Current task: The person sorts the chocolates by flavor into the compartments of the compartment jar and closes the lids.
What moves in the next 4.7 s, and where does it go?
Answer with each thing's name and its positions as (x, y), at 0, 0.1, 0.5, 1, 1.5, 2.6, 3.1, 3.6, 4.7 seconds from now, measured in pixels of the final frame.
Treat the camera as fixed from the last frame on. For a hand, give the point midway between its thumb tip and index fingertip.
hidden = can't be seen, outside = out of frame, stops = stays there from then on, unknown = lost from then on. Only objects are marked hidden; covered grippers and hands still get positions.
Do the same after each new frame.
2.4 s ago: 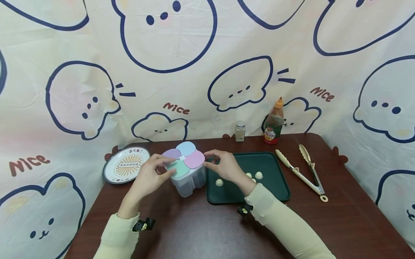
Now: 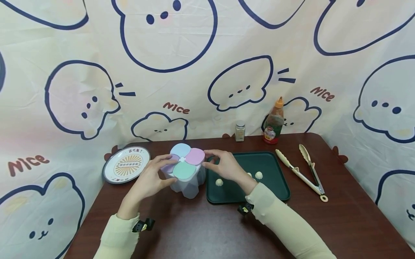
right hand: (199, 159) (199, 159) (199, 159) (199, 156) (199, 156) (197, 163) (194, 169) stops

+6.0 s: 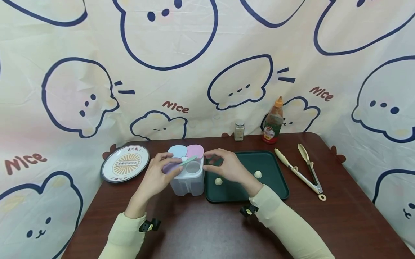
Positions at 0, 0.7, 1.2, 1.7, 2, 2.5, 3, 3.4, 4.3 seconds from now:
right hand: (200, 161) (218, 153) (239, 147) (261, 144) (273, 146) (289, 154) (299, 162) (302, 167) (304, 170)

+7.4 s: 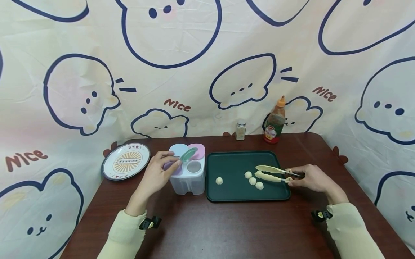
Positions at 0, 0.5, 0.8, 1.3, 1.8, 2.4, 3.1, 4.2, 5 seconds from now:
cream kitchen tongs: (288, 176) (288, 176) (288, 176) (285, 173) (277, 170) (264, 166) (245, 164) (227, 166) (249, 162)
white chocolate ball: (259, 173) (259, 174) (259, 173) (255, 169) (246, 165) (232, 159) (212, 157) (194, 162) (194, 188)
right hand: (282, 177) (283, 178) (283, 178) (279, 176) (271, 172) (259, 169) (241, 167) (222, 169) (244, 165)

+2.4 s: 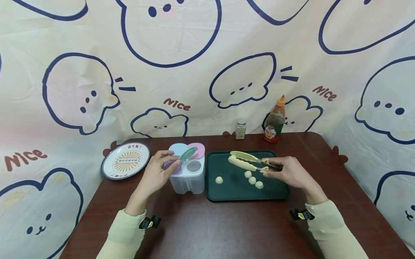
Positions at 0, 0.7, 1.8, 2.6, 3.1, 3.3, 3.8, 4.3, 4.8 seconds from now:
cream kitchen tongs: (264, 165) (245, 163) (226, 166) (248, 161) (264, 165) (268, 168) (274, 171) stops
white chocolate ball: (232, 158) (212, 157) (194, 161) (194, 187) stops
right hand: (258, 169) (241, 167) (222, 169) (244, 165) (260, 167) (263, 169) (270, 173) stops

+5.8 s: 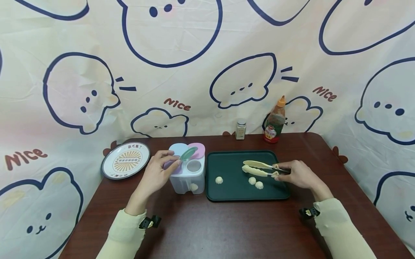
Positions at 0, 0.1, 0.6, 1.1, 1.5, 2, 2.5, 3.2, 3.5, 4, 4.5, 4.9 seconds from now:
cream kitchen tongs: (275, 170) (274, 169) (267, 167) (257, 164) (245, 161) (231, 161) (228, 163) (248, 163) (259, 166) (274, 171) (286, 179) (290, 184)
white chocolate ball: (246, 168) (244, 167) (236, 164) (225, 160) (211, 159) (198, 161) (197, 169) (196, 181) stops
right hand: (270, 173) (269, 172) (262, 169) (252, 166) (241, 164) (227, 164) (224, 166) (244, 166) (254, 167) (269, 173) (281, 181) (285, 185)

